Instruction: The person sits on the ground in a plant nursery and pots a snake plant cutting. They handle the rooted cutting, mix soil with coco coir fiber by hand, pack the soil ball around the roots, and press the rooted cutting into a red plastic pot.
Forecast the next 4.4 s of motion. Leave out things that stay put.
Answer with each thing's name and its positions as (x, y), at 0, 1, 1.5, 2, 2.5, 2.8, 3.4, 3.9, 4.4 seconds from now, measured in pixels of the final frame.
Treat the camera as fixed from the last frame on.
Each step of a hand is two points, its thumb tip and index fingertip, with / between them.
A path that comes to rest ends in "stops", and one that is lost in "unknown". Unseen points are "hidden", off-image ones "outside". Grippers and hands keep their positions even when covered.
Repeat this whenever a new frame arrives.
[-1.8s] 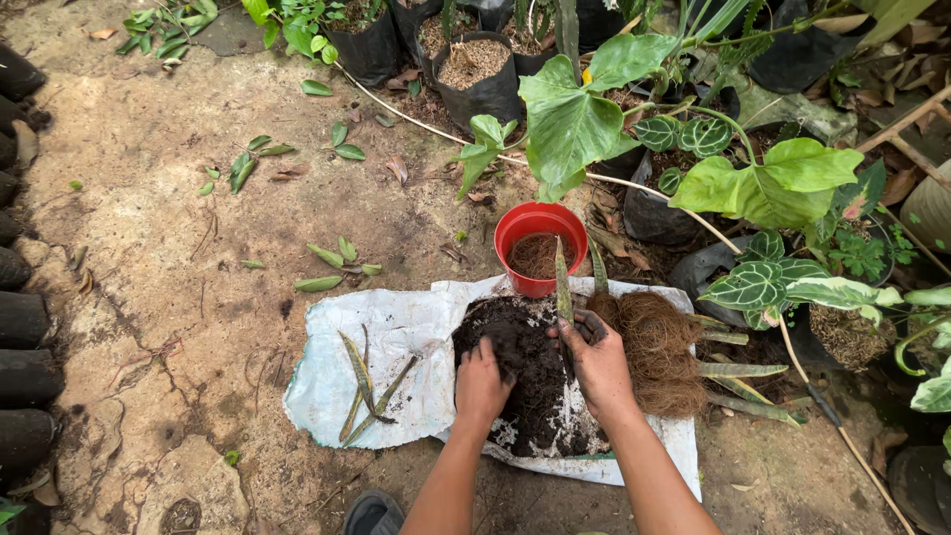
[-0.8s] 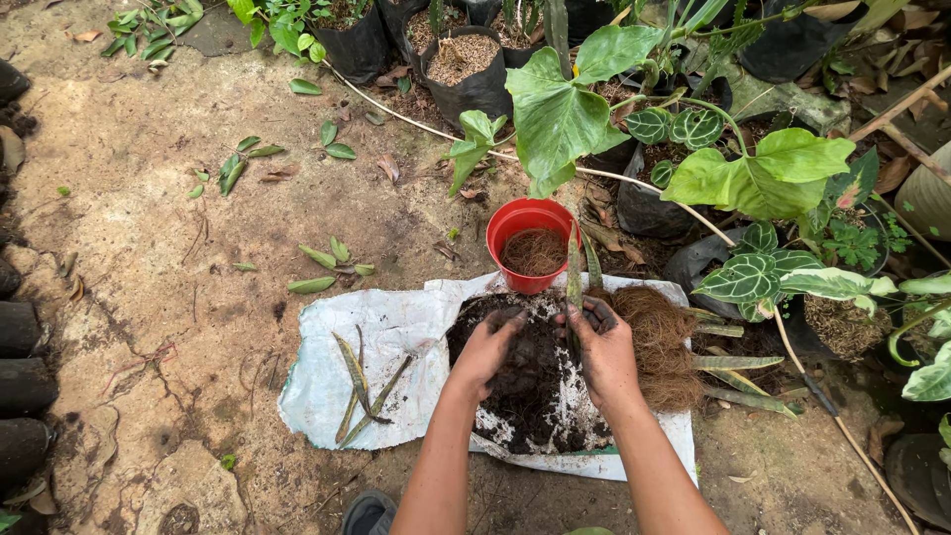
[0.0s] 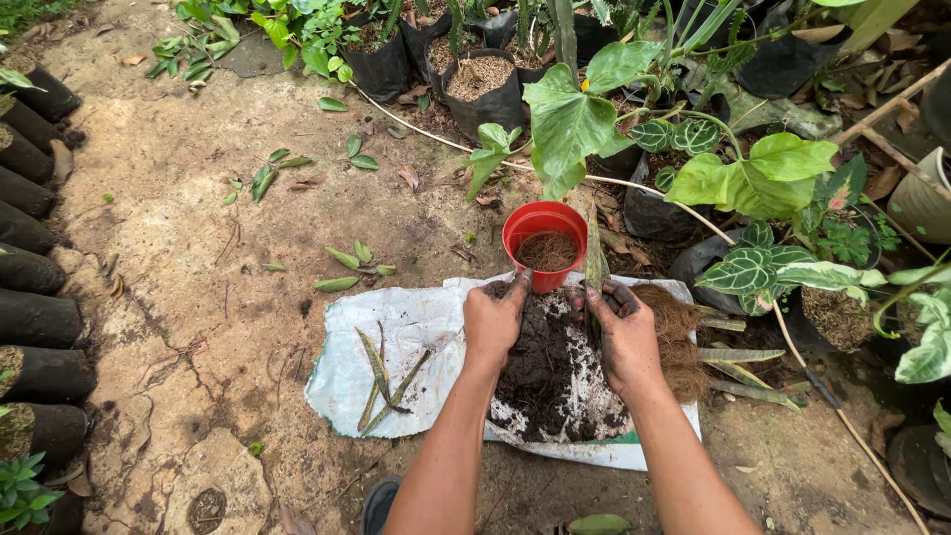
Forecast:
snake plant leaf cutting: (594, 256) (596, 228) (588, 237) (582, 244) (588, 252) (589, 250) (577, 262) stops
ball of dark wet soil: (498, 291) (505, 285) (510, 290) (506, 295) (508, 302) (526, 308) (542, 319) (543, 323) (561, 347)
left hand: (527, 279)/(515, 299) (547, 296)/(534, 274) (542, 301)/(540, 291) (507, 287)/(513, 297) (522, 299)/(521, 302) (549, 305)/(540, 321) (568, 337)/(560, 301) (561, 334)/(556, 328) (544, 310)/(558, 322)
right hand: (590, 293)/(589, 285) (594, 264)/(590, 261) (591, 274)/(590, 268) (582, 279)/(578, 272) (582, 282)/(583, 272) (575, 291)/(581, 277) (561, 305)/(566, 297) stops

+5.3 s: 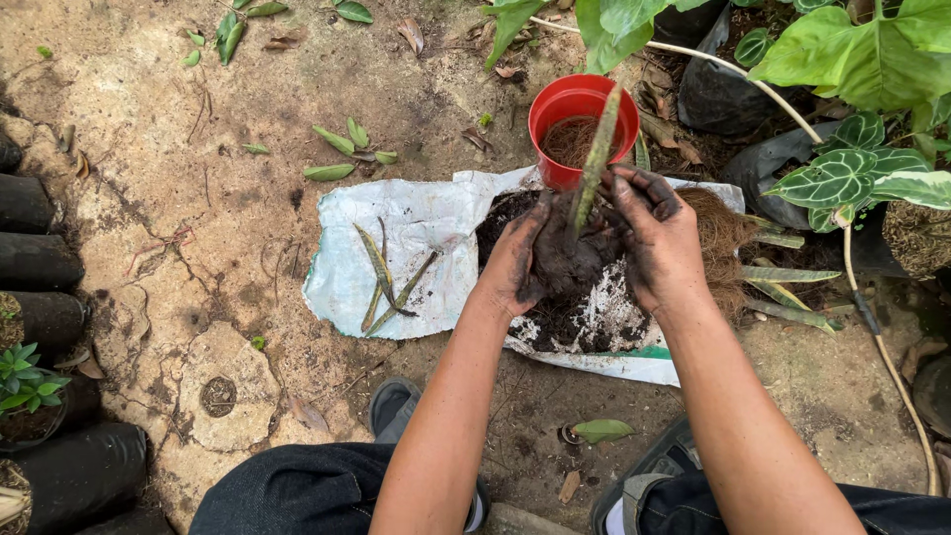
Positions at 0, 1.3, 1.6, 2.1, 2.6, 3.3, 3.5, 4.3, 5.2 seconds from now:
snake plant leaf cutting: (597, 156) (545, 131) (534, 135) (520, 128) (538, 141) (573, 136) (566, 135) (566, 140) (573, 130)
ball of dark wet soil: (568, 256) (572, 234) (568, 227) (567, 219) (552, 222) (563, 223) (566, 221) (562, 221) (580, 213)
left hand: (546, 199)/(573, 198) (567, 193)/(559, 181) (559, 200)/(551, 183) (550, 191)/(548, 182) (557, 197)/(554, 181) (548, 187)/(543, 206) (578, 206)/(580, 192) (565, 208)/(571, 198) (562, 183)/(571, 168)
right hand: (621, 188)/(617, 176) (592, 212)/(595, 183) (584, 218)/(591, 189) (596, 209)/(597, 184) (659, 175)/(643, 166) (581, 215)/(577, 188) (573, 232)/(599, 170) (582, 222)/(586, 189) (619, 193)/(600, 169)

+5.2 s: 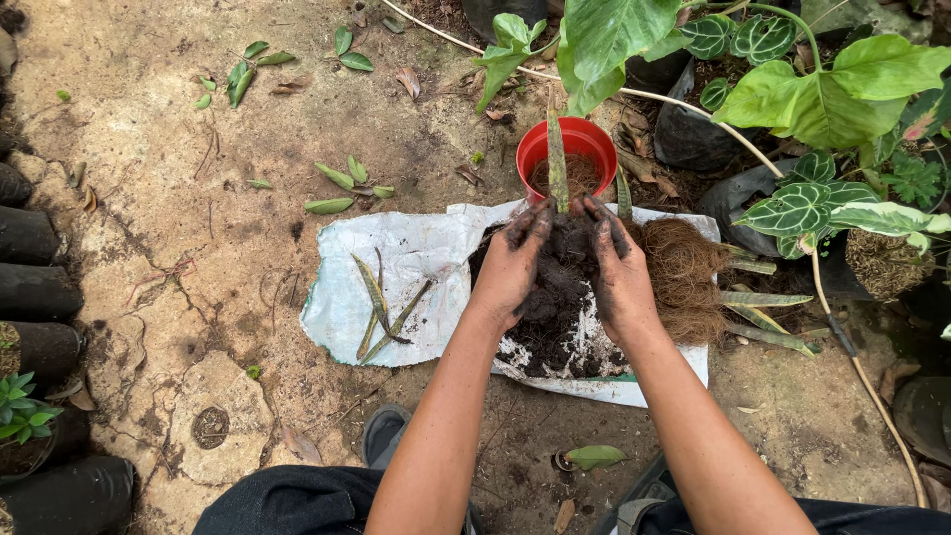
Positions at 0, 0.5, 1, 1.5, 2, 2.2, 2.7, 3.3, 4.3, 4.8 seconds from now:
snake plant leaf cutting: (557, 166) (594, 175) (598, 181) (494, 162) (491, 177) (496, 177) (468, 182) (496, 166) (540, 176) (589, 172)
ball of dark wet soil: (566, 242) (572, 259) (569, 267) (548, 233) (534, 229) (537, 228) (534, 236) (547, 245) (558, 241) (582, 245)
left hand: (549, 214)/(557, 201) (573, 232)/(580, 223) (572, 239)/(580, 235) (523, 200)/(535, 185) (543, 211)/(549, 205) (550, 210)/(551, 199) (519, 202)/(528, 196) (513, 197)/(541, 209) (506, 200)/(572, 199) (544, 217)/(567, 184)
right hand: (602, 223)/(584, 202) (591, 230)/(584, 207) (580, 240)/(571, 226) (570, 249)/(578, 197) (573, 274)/(555, 239) (579, 265)/(574, 234) (570, 269)/(565, 239) (564, 258)/(576, 226) (560, 247)/(584, 193) (566, 245)/(582, 209)

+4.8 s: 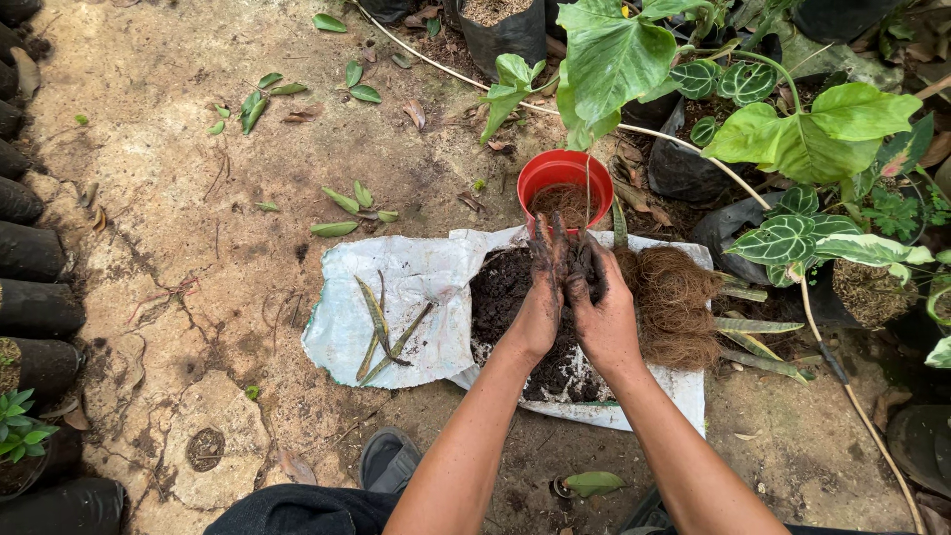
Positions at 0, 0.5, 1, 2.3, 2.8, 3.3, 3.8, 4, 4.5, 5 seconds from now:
snake plant leaf cutting: (587, 201) (653, 199) (664, 206) (551, 195) (575, 191) (579, 187) (582, 192) (603, 195) (633, 200) (675, 215)
ball of dark wet soil: (580, 270) (600, 278) (605, 283) (571, 272) (574, 269) (575, 269) (589, 275) (592, 277) (597, 276) (616, 289)
left hand: (544, 243)/(565, 211) (546, 237)/(588, 203) (493, 222)/(551, 218) (539, 231)/(572, 246) (571, 247)/(587, 246) (549, 241)/(591, 246) (568, 245)/(582, 238) (585, 256)/(592, 247) (587, 265)/(610, 230) (636, 291)/(590, 214)
right hand: (564, 270)/(580, 235) (612, 250)/(596, 240) (611, 253)/(602, 251) (626, 266)/(602, 207) (578, 262)/(576, 222) (579, 260)/(577, 227) (659, 252)/(626, 204) (628, 252)/(619, 210) (617, 247)/(622, 207) (626, 249)/(607, 255)

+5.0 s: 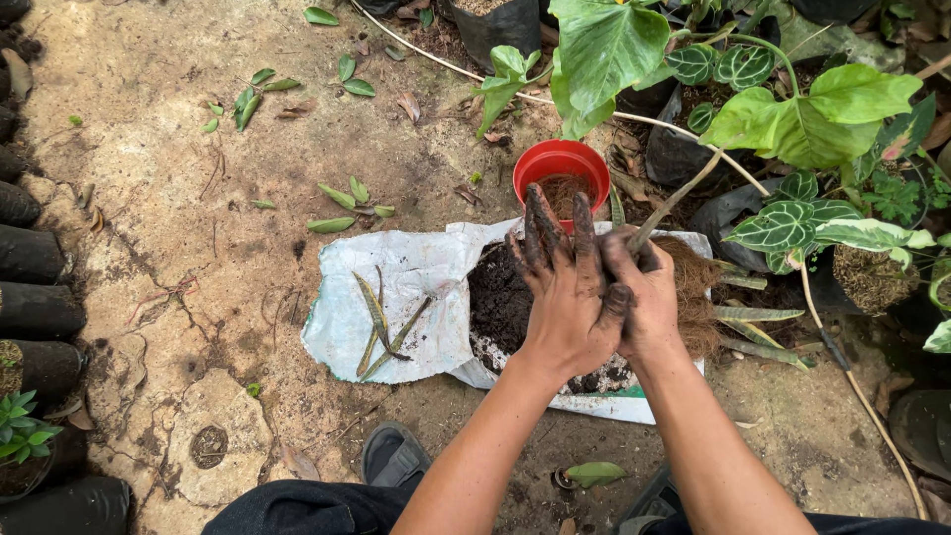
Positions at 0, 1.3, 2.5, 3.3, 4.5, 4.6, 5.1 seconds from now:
snake plant leaf cutting: (672, 204) (493, 204) (517, 201) (508, 219) (600, 233) (600, 236) (600, 215)
ball of dark wet soil: (614, 279) (551, 270) (567, 277) (567, 267) (607, 286) stops
left hand: (633, 281)/(586, 204) (522, 225)/(549, 240) (563, 229)/(575, 251) (560, 224)/(561, 199) (609, 266)/(627, 225) (610, 268)/(627, 227) (580, 264)/(584, 204)
right hand: (623, 239)/(604, 246) (623, 273)/(584, 197) (620, 245)/(585, 216) (595, 257)/(578, 206) (635, 246)/(596, 274) (634, 248)/(598, 275) (663, 237)/(603, 251)

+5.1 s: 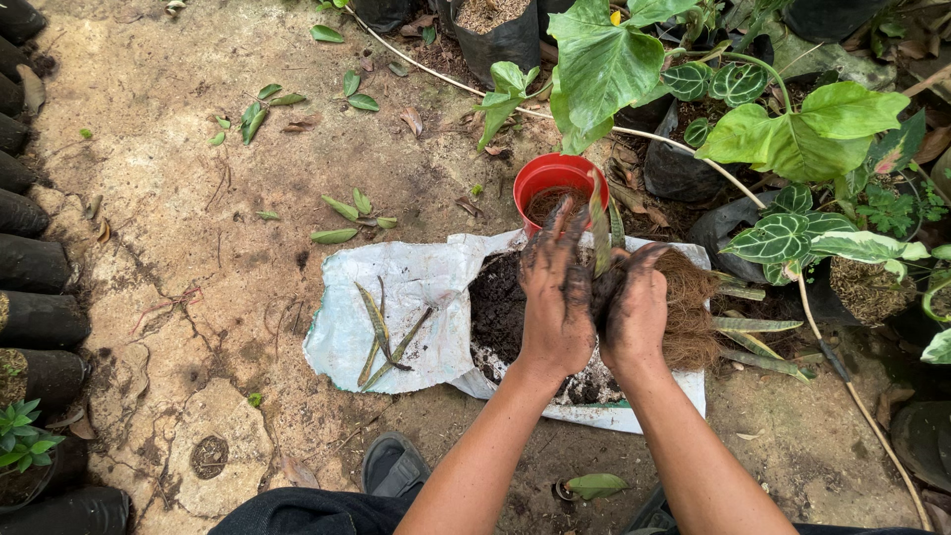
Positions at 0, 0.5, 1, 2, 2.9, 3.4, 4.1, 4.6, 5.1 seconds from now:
snake plant leaf cutting: (599, 227) (585, 228) (496, 220) (532, 224) (505, 237) (496, 235) (483, 239) (514, 242) (504, 194)
ball of dark wet soil: (605, 293) (568, 262) (552, 290) (589, 287) (576, 290) (572, 294) (563, 288) (565, 276) (561, 273)
left hand: (579, 275)/(583, 216) (526, 242)/(561, 219) (546, 237)/(557, 245) (580, 253)/(600, 272) (525, 228)/(565, 247) (521, 238)/(562, 237) (507, 233)/(535, 256) (501, 227)/(533, 240) (531, 233)/(552, 235)
right hand: (660, 249)/(602, 262) (655, 265)/(610, 203) (631, 258)/(570, 225) (606, 256)/(594, 249) (537, 318)/(545, 254) (552, 288)/(552, 250) (614, 276)/(578, 212) (618, 258)/(577, 209) (620, 257)/(575, 205)

